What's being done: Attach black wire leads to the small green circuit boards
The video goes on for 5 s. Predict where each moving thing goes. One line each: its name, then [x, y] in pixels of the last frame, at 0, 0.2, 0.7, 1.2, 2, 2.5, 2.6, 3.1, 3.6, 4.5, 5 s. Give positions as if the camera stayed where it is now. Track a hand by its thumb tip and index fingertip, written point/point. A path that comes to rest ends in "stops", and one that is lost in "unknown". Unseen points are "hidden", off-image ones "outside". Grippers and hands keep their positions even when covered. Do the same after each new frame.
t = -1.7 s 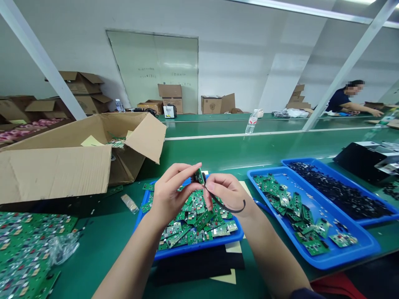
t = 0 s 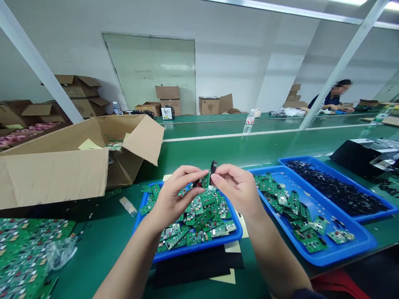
small green circuit board: [201, 180] [201, 180] [198, 180] [198, 176] [196, 171] [208, 181] [210, 180] hidden hidden hidden hidden
short black strip: [213, 169] [219, 163] [224, 201] [219, 198] [219, 152] [211, 155] [212, 156] [265, 162] [252, 159] [208, 149] [215, 146]
small green circuit board: hidden hidden hidden hidden hidden hidden hidden hidden [192, 179] [201, 173] [196, 169]
left hand: [203, 191]/[210, 173] [204, 188]/[212, 172] [195, 185]/[205, 175] [193, 181]/[202, 169] [197, 180]/[199, 166] [211, 187]/[214, 179] [212, 187]/[215, 176] [182, 204]/[186, 197] [193, 184]/[188, 186] [191, 176]/[198, 175] [203, 178]/[205, 170]
right hand: [212, 178]/[210, 180] [214, 178]/[211, 183] [215, 171]/[207, 187] [204, 181]/[207, 193] [213, 174]/[217, 156] [211, 177]/[211, 158] [212, 177]/[211, 158] [267, 171]/[267, 160] unknown

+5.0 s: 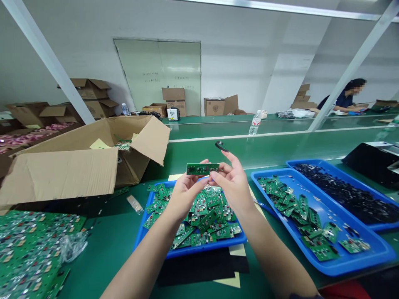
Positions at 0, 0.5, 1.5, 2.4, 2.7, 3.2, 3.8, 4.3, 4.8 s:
short black strip: [221, 147] [203, 173] [210, 181] [208, 182] [208, 182] hidden hidden [218, 171] [205, 181]
small green circuit board: [203, 169] [176, 171] [192, 177] [200, 192] [200, 191] [201, 190] [205, 192] [205, 179] [199, 173]
left hand: [209, 178]/[211, 170] [182, 164]/[186, 166] [204, 179]/[205, 181] [206, 186]/[217, 181] [206, 184]/[217, 179] [204, 177]/[207, 190] [211, 182]/[211, 200] [207, 187]/[215, 167] [199, 178]/[207, 158]
right hand: [210, 171]/[221, 151] [213, 176]/[208, 172] [210, 179]/[211, 188] [211, 187]/[213, 197] [211, 186]/[213, 197] [212, 179]/[213, 172] [216, 176]/[209, 176] [216, 179]/[213, 180] [222, 179]/[212, 171]

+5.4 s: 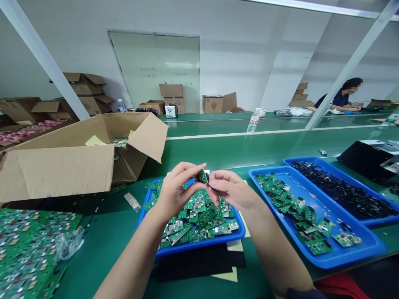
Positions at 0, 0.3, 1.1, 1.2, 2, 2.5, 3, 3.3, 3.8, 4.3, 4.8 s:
short black strip: [209, 186] hidden hidden hidden [217, 175] [213, 175] [209, 175] [211, 170] [216, 161] [271, 150] hidden
small green circuit board: [203, 177] [205, 173] [206, 178] [205, 183] [206, 177] [203, 175] [205, 175] [204, 171] [209, 178] [264, 175] hidden
left hand: [205, 185]/[208, 165] [207, 183]/[213, 167] [206, 182]/[212, 163] [206, 183]/[213, 165] [208, 186]/[216, 169] [199, 179]/[210, 168] [204, 185]/[211, 166] [203, 179]/[209, 166] [211, 186]/[217, 177] [205, 175]/[205, 164] [208, 185]/[207, 176]
right hand: [207, 182]/[213, 192] [211, 173]/[213, 172] [218, 169]/[213, 173] [218, 169]/[212, 172] [219, 180]/[215, 186] [210, 177]/[209, 187] [207, 180]/[212, 190] [207, 184]/[213, 190] [212, 180]/[213, 167] [265, 165]/[266, 153] [276, 185]/[273, 183]

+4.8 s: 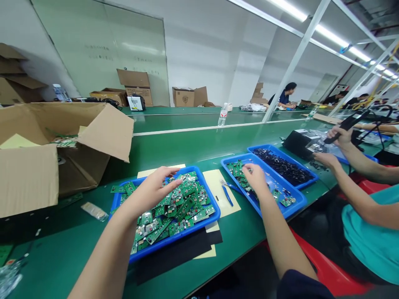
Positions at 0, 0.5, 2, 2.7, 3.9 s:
black sheet of strips: [176, 254] [176, 254] [167, 284] [190, 271] [190, 274]
left hand: [183, 180]/[182, 171] [180, 195]/[173, 199] outside/[166, 275] outside outside
right hand: [242, 171]/[240, 170] [219, 199]/[219, 202] [185, 273]/[179, 278] [154, 280]/[146, 278] [152, 282]/[149, 286]

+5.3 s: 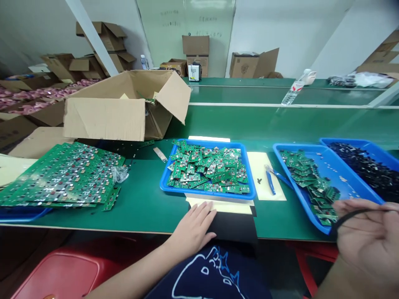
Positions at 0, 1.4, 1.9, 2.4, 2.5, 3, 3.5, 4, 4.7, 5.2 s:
small green circuit board: hidden hidden [233, 148] [232, 148] [231, 149] [234, 150] [231, 144] [240, 145] [224, 131] [243, 135]
long black strip: [355, 213] [282, 178] [269, 139] [245, 131] [242, 131] [245, 131] [247, 131] [250, 130] [245, 115] [257, 124]
black sheet of strips: [228, 227] [211, 203] stops
left hand: [213, 236]/[214, 216] [221, 180]/[220, 176] [241, 146]/[239, 145] [239, 137]/[250, 139] [237, 138]/[251, 138] [243, 137]/[257, 138] [235, 126]/[247, 136] [246, 134]/[244, 154] [225, 124]/[238, 113] [240, 140]/[253, 129]
right hand: [369, 212]/[378, 210] [292, 157]/[296, 150] [272, 126]/[272, 108] [246, 145]/[247, 110] [244, 144]/[244, 111] [244, 141]/[239, 112] [251, 137]/[243, 126] [258, 128]/[248, 130] [334, 119]/[318, 123] [252, 133]/[249, 139]

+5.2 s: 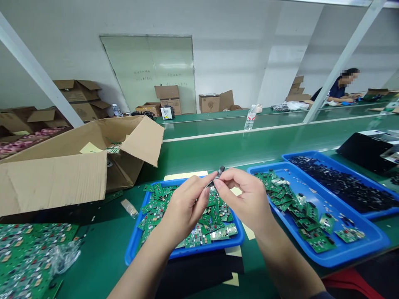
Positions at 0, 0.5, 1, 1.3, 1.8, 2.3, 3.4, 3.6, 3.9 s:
small green circuit board: [211, 183] [196, 176] [197, 197] [205, 196] [201, 188] [205, 187] [207, 188] [207, 181] [211, 184]
long black strip: [220, 171] [228, 159] [222, 228] [225, 239] [252, 254] [239, 244] [244, 218] [252, 227] [249, 219]
left hand: [208, 190]/[219, 174] [195, 183]/[203, 161] [199, 205]/[214, 206] [198, 201]/[211, 199] [198, 192]/[202, 175] [208, 198]/[213, 179] [210, 190]/[212, 174] [208, 189]/[206, 170] [210, 195]/[214, 177]
right hand: [218, 182]/[216, 189] [233, 174]/[242, 144] [231, 153]/[249, 133] [218, 182]/[211, 195] [206, 200]/[211, 217] [206, 190]/[212, 201] [219, 177]/[213, 171] [216, 184]/[215, 188] [223, 176]/[220, 180]

